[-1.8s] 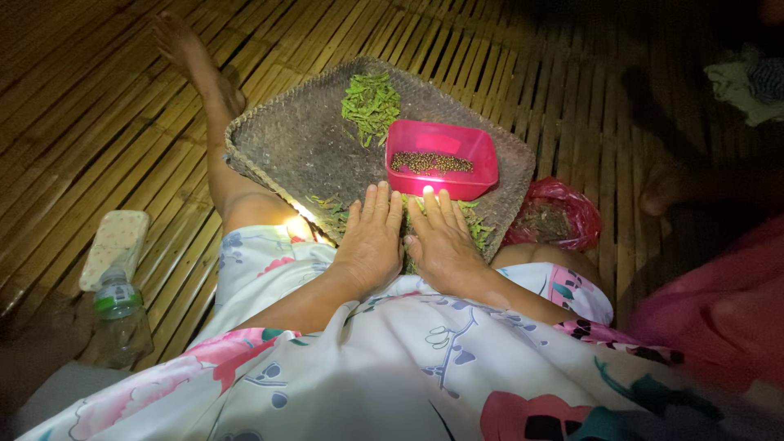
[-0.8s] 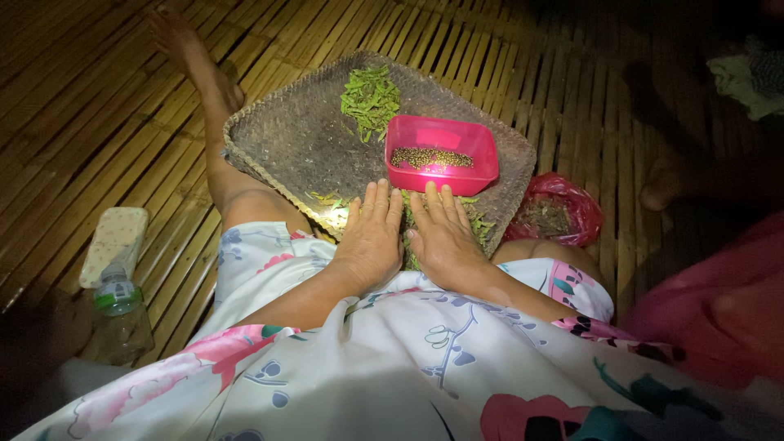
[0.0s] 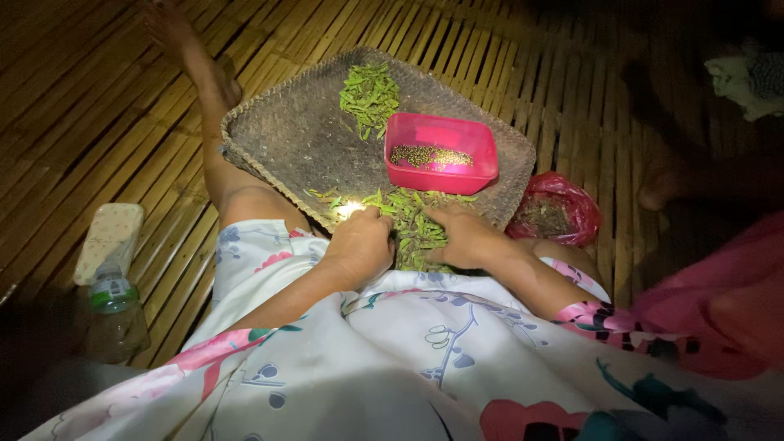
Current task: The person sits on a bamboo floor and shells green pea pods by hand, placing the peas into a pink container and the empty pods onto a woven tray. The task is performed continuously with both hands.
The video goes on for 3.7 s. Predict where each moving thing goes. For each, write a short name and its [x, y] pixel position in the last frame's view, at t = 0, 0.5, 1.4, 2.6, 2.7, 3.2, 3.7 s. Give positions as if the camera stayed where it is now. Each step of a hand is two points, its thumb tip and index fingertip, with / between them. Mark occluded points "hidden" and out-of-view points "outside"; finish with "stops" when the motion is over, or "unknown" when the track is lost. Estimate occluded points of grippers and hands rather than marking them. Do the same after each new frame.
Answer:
left hand: [390, 244]/[385, 234] [394, 244]/[390, 241] [420, 205]/[420, 196] [428, 203]/[428, 202] [427, 204]/[427, 204] [413, 192]/[419, 202] [410, 201]/[414, 207]
right hand: [425, 259]/[426, 207] [420, 238]/[418, 226] [434, 200]/[433, 201] [434, 196]/[432, 201] [434, 196]/[432, 203] [430, 200]/[428, 206] [424, 200]/[421, 202]

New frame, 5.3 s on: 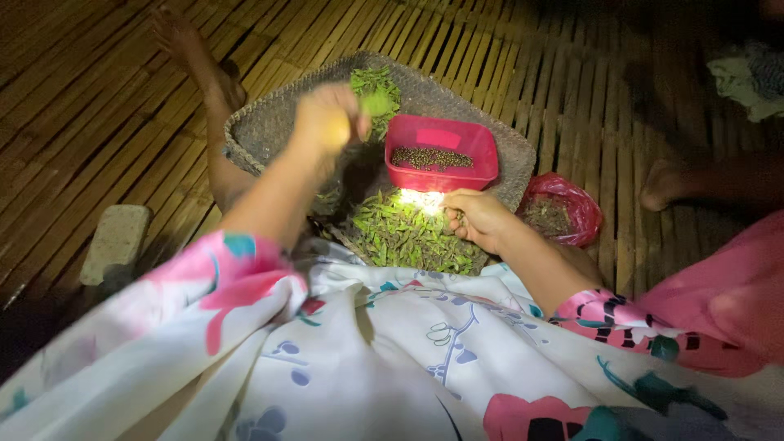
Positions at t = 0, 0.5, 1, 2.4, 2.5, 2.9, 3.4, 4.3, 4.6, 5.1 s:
left hand: [360, 105]/[358, 106] [382, 172]/[387, 177] [411, 196]/[413, 204] [417, 194]/[415, 195] [416, 194]/[417, 194] [423, 194]/[422, 191] [411, 190]/[415, 192] [415, 201]/[417, 200] [414, 205]/[418, 196] [403, 189]/[404, 190]
right hand: [444, 204]/[445, 206] [410, 235]/[411, 225] [421, 200]/[425, 199] [431, 194]/[434, 197] [429, 195]/[433, 197] [434, 190]/[437, 191] [425, 195]/[426, 199] [425, 191]/[422, 194] [433, 190]/[424, 191] [450, 152]/[444, 147]

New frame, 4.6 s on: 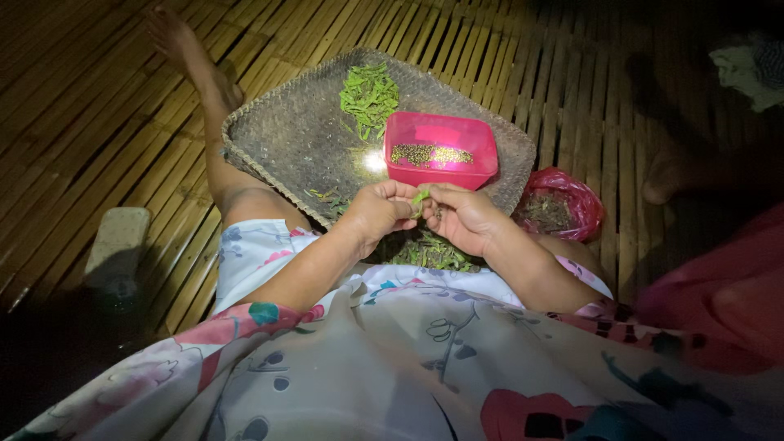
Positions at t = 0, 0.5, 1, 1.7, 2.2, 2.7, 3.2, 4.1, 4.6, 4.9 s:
green pea pod: [420, 198] [403, 190] [417, 169] hidden hidden hidden hidden hidden hidden hidden
green pea pod: hidden hidden hidden hidden hidden hidden [424, 220] [416, 203] [418, 204] [425, 200]
left hand: [414, 205]/[418, 196] [402, 189]/[404, 190] [419, 177]/[411, 179] [336, 28]/[333, 35] [384, 231]/[393, 227] [387, 232]/[386, 232] [406, 226]/[405, 229] [413, 218]/[407, 203] [415, 213]/[415, 210] [417, 210]/[417, 208]
right hand: [433, 190]/[424, 191] [450, 152]/[444, 146] [422, 165]/[412, 171] [433, 151]/[430, 147] [441, 167]/[437, 168] [410, 245]/[413, 233] [430, 226]/[436, 228] [424, 217]/[424, 221] [424, 210]/[424, 215] [427, 205]/[428, 209]

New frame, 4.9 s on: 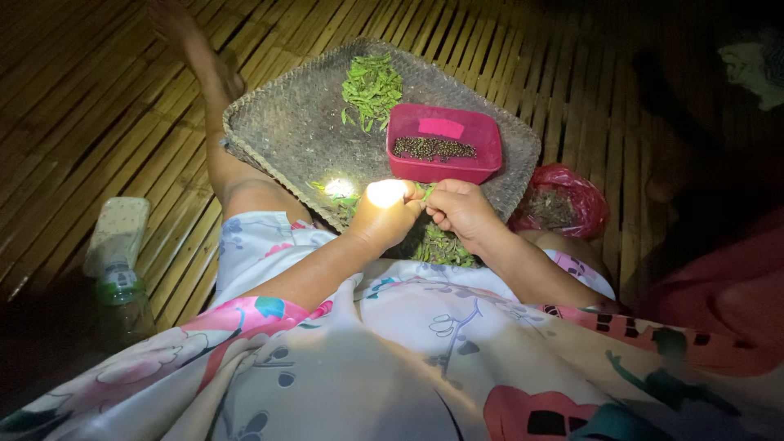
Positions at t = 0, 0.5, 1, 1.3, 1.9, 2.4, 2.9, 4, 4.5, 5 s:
green pea pod: [428, 194] [424, 192] [426, 191] [419, 197] [414, 214] [418, 217] [381, 201] hidden hidden hidden
green pea pod: hidden hidden hidden hidden hidden hidden hidden hidden [425, 216] [429, 197]
left hand: [419, 203]/[419, 201] [419, 196]/[420, 196] [422, 197]/[422, 202] [411, 194]/[415, 202] [410, 209]/[411, 205] [414, 218]/[412, 207] [379, 201]/[382, 202] [419, 227]/[421, 229] [416, 220]/[414, 220] [421, 210]/[424, 203]
right hand: [429, 198]/[430, 203] [428, 195]/[429, 199] [429, 195]/[432, 200] [424, 200]/[425, 205] [420, 218]/[418, 212] [423, 211]/[419, 216] [453, 195]/[443, 202] [438, 227]/[434, 218] [437, 224]/[434, 218] [437, 205]/[435, 204]

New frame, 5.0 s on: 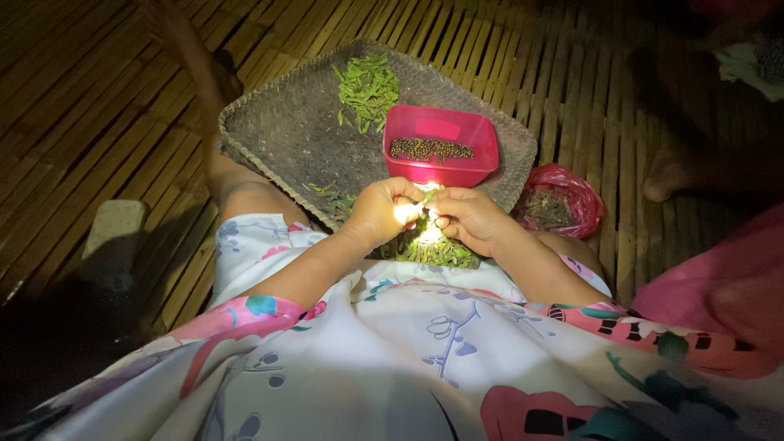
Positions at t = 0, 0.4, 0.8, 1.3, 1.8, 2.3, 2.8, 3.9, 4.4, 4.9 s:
green pea pod: [426, 198] [425, 197] [424, 201] [424, 198] [414, 204] [414, 214] [402, 225] hidden hidden hidden
left hand: [419, 212]/[422, 204] [420, 211]/[418, 208] [420, 214]/[419, 207] [416, 206]/[417, 208] [412, 206]/[414, 210] [406, 208]/[409, 215] [414, 209]/[403, 203] [362, 104]/[365, 105] [404, 192]/[404, 201] [413, 215]/[413, 217]
right hand: [435, 206]/[433, 205] [430, 206]/[432, 209] [425, 207]/[431, 211] [428, 208]/[429, 210] [420, 202]/[421, 212] [428, 215]/[422, 211] [414, 225]/[407, 219] [449, 208]/[438, 207] [432, 230]/[428, 221] [426, 221]/[426, 214]

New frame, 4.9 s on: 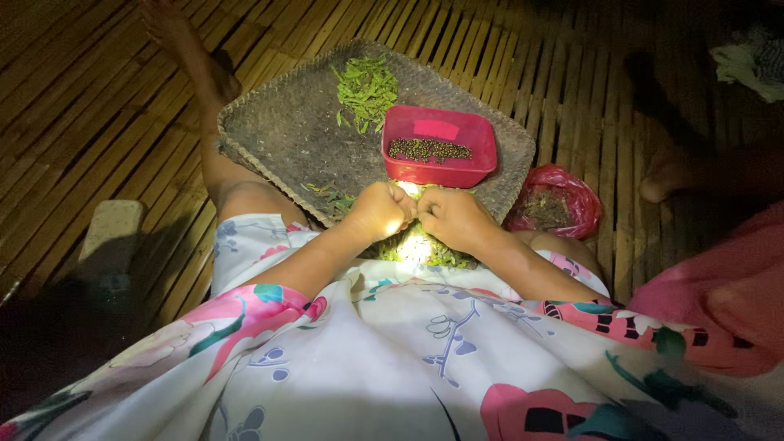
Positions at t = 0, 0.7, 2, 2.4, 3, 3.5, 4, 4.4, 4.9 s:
left hand: [412, 214]/[412, 216] [418, 209]/[417, 208] [417, 200]/[419, 206] [406, 200]/[407, 195] [356, 109]/[349, 105] [382, 173]/[387, 173] [396, 204]/[393, 210] [403, 206]/[397, 213] [416, 214]/[422, 213]
right hand: [425, 220]/[425, 213] [424, 207]/[427, 210] [420, 202]/[421, 206] [422, 203]/[420, 199] [431, 214]/[425, 209] [468, 114]/[461, 114] [436, 193]/[441, 197] [432, 224]/[435, 216] [426, 213]/[428, 215]

